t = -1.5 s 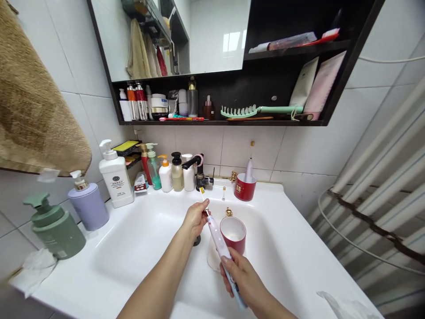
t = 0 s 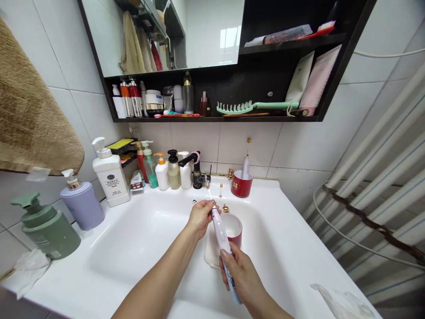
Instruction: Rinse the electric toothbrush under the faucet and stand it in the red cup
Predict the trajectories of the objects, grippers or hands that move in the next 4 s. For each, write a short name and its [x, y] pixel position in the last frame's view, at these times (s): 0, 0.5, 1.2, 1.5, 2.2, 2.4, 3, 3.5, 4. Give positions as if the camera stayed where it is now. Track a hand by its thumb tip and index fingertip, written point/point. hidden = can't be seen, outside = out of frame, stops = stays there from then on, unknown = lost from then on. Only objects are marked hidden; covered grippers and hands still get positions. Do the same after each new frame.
pink and blue electric toothbrush with cartoon print: [224, 251] [224, 250] [231, 210] [229, 213] [281, 184] [277, 178] [277, 174] [274, 177] [274, 177]
plain pink and blue electric toothbrush: [245, 170] [245, 170] [245, 170] [245, 170] [245, 170] [245, 170] [241, 181] [231, 212] [231, 258]
red cup with gold handle: [232, 232] [232, 232] [229, 241] [230, 241] [279, 210] [275, 201] [269, 195] stops
red cup with gold handle: [242, 184] [242, 184] [242, 184] [242, 184] [242, 184] [242, 184] [246, 198] [234, 240] [230, 229]
white brush head with yellow bristles: [209, 191] [211, 190] [242, 172] [231, 179] [289, 154] [285, 152] [285, 147] [280, 148] [280, 148]
white brush head with tan bristles: [248, 144] [248, 144] [248, 144] [248, 144] [248, 144] [248, 144] [241, 153] [233, 178] [206, 194]
left hand: [216, 200]/[214, 204] [217, 200]/[216, 204] [224, 233]/[227, 225] [226, 244]/[230, 241] [276, 210]/[280, 205] [272, 200]/[276, 195] [244, 200]/[248, 198] [232, 243]/[237, 238] [211, 207]/[219, 210]
right hand: [220, 247]/[219, 253] [222, 244]/[221, 256] [227, 206]/[228, 209] [226, 214]/[224, 216] [276, 186]/[274, 186] [273, 181]/[272, 180] [268, 178]/[269, 172] [230, 207]/[228, 208] [220, 230]/[218, 243]

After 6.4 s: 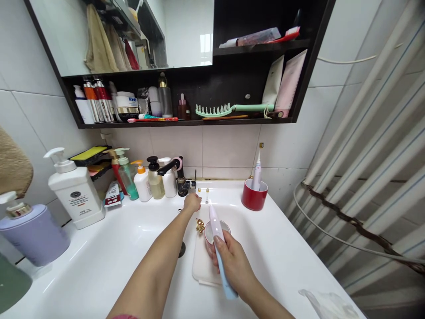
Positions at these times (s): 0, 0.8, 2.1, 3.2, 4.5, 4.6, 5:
plain pink and blue electric toothbrush: [221, 250] [222, 249] [207, 278] [208, 276] stops
white brush head with yellow bristles: [207, 194] [208, 188] [184, 201] [186, 200] stops
left hand: [201, 199]/[201, 200] [207, 198]/[206, 198] [189, 211]/[190, 218] [192, 212]/[194, 218] stops
right hand: [215, 236]/[211, 240] [217, 235]/[212, 238] [199, 259]/[197, 266] [199, 259]/[195, 259] [200, 259]/[196, 264] stops

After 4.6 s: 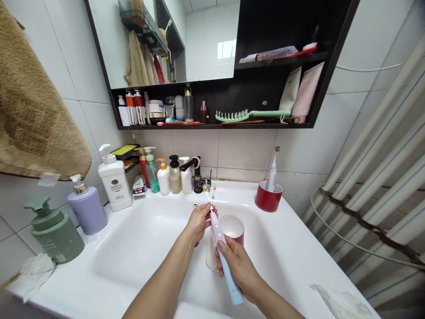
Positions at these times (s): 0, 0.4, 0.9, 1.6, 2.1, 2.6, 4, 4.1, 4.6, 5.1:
plain pink and blue electric toothbrush: [225, 255] [224, 255] [225, 254] [225, 253] [224, 252] [231, 206] [243, 174] stops
red cup with gold handle: [232, 231] [232, 231] [232, 231] [232, 231] [232, 231] [232, 231] [241, 193] stops
white brush head with yellow bristles: [207, 194] [206, 193] [208, 193] [210, 193] [211, 191] [244, 162] [246, 152] stops
left hand: [212, 203]/[214, 208] [211, 202]/[213, 208] [213, 203]/[215, 209] [214, 203]/[216, 210] [214, 201]/[218, 208] [223, 218]/[223, 215] [240, 194]/[241, 191] [240, 192]/[241, 189] [240, 185]/[233, 168] [256, 187]/[238, 165]
right hand: [219, 239]/[215, 246] [219, 240]/[215, 247] [220, 239]/[214, 240] [222, 238]/[217, 246] [221, 237]/[217, 245] [230, 201]/[228, 201] unknown

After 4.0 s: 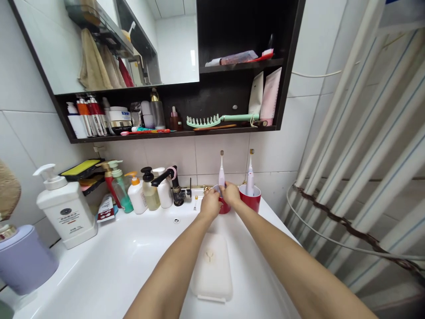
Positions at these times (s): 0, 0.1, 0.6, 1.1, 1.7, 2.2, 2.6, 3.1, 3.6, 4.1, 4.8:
pink and blue electric toothbrush with cartoon print: [250, 183] [250, 183] [250, 183] [250, 183] [250, 183] [249, 185] [241, 212] [205, 244] [187, 248] [190, 272] [186, 279]
red cup with gold handle: [250, 198] [250, 198] [250, 198] [250, 198] [250, 198] [248, 201] [240, 227] [215, 252] [216, 248] stops
white brush head with yellow bristles: [252, 156] [252, 156] [252, 156] [252, 156] [252, 156] [251, 156] [238, 173] [192, 202] [154, 201] [168, 216] [165, 216]
left hand: [220, 203]/[221, 199] [221, 201]/[221, 197] [218, 196]/[209, 178] [224, 213]/[207, 180] [200, 221]/[216, 250] [210, 254]/[209, 264] [204, 245]/[205, 246] [204, 223]/[206, 223] [172, 218]/[176, 215] [175, 225]/[180, 225] [173, 225]/[176, 226]

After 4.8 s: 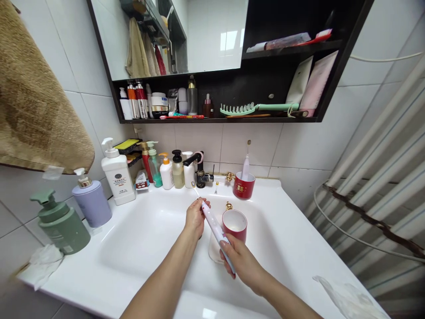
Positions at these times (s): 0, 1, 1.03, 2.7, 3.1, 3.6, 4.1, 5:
pink and blue electric toothbrush with cartoon print: [218, 235] [219, 234] [219, 234] [238, 219] [246, 212] [245, 214] [223, 239] [223, 237]
white brush head with yellow bristles: [196, 190] [196, 191] [196, 191] hidden hidden [221, 188] stops
white brush head with tan bristles: [216, 187] [216, 187] [216, 187] [216, 187] [216, 187] [214, 187] [192, 191] [197, 191]
right hand: [221, 240]/[222, 249] [223, 242]/[222, 251] [222, 242]/[222, 251] [236, 228]/[234, 239] [237, 228]/[232, 236] [236, 230]/[232, 237] [226, 242]/[226, 253] [225, 240]/[225, 251]

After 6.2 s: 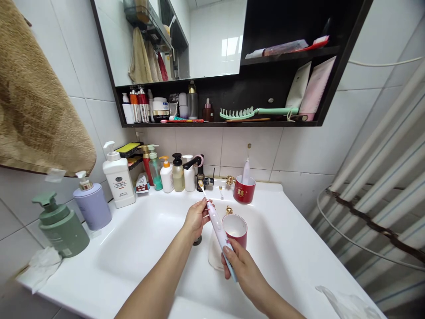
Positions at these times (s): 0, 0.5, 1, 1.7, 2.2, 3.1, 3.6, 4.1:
pink and blue electric toothbrush with cartoon print: [220, 238] [221, 240] [221, 241] [220, 242] [220, 242] [229, 242] [237, 216] [243, 213]
red cup with gold handle: [235, 231] [235, 231] [235, 231] [235, 231] [235, 231] [235, 231] [236, 241] [240, 239]
white brush head with tan bristles: [203, 190] [204, 190] [205, 189] [207, 187] [207, 186] [221, 184] [240, 179] [248, 181]
left hand: [207, 199]/[211, 203] [211, 200]/[213, 204] [211, 200]/[213, 204] [212, 199]/[215, 203] [212, 198]/[216, 203] [225, 201]/[228, 201] [234, 245]/[237, 235] [239, 240]/[244, 238]
right hand: [224, 246]/[223, 256] [222, 247]/[223, 256] [221, 247]/[222, 257] [221, 248]/[220, 257] [219, 249]/[218, 256] [229, 231]/[223, 230] [235, 211]/[233, 207] [242, 215]/[239, 212]

